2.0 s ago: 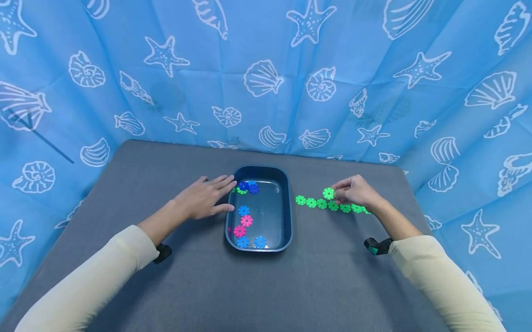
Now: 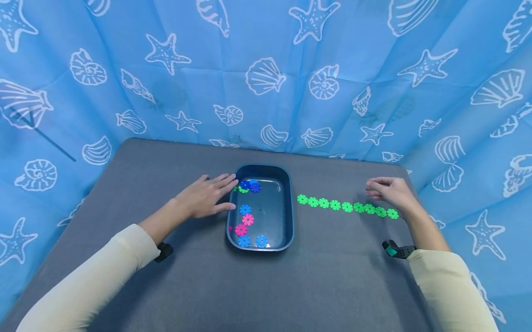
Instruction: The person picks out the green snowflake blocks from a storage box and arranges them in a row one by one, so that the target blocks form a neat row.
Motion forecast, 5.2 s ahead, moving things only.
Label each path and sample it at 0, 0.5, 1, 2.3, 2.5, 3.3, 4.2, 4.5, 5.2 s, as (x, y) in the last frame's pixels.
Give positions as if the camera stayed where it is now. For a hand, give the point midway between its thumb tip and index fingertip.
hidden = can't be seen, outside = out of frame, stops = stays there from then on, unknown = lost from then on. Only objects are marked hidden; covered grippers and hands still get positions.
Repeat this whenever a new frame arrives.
green snowflake block: (244, 189) (244, 189) (244, 189) (238, 185) (239, 184) (240, 183) (281, 183) (318, 188) (388, 202)
right hand: (372, 183) (310, 164) (261, 178) (246, 184) (244, 185) (246, 184) (292, 182) (327, 186) (393, 201)

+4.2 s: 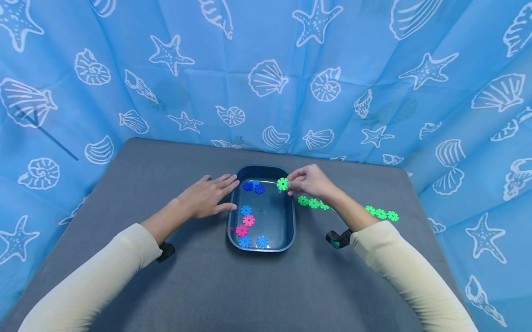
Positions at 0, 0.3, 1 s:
green snowflake block: (283, 184) (319, 189) (389, 204)
right hand: (293, 183) (328, 187) (394, 203)

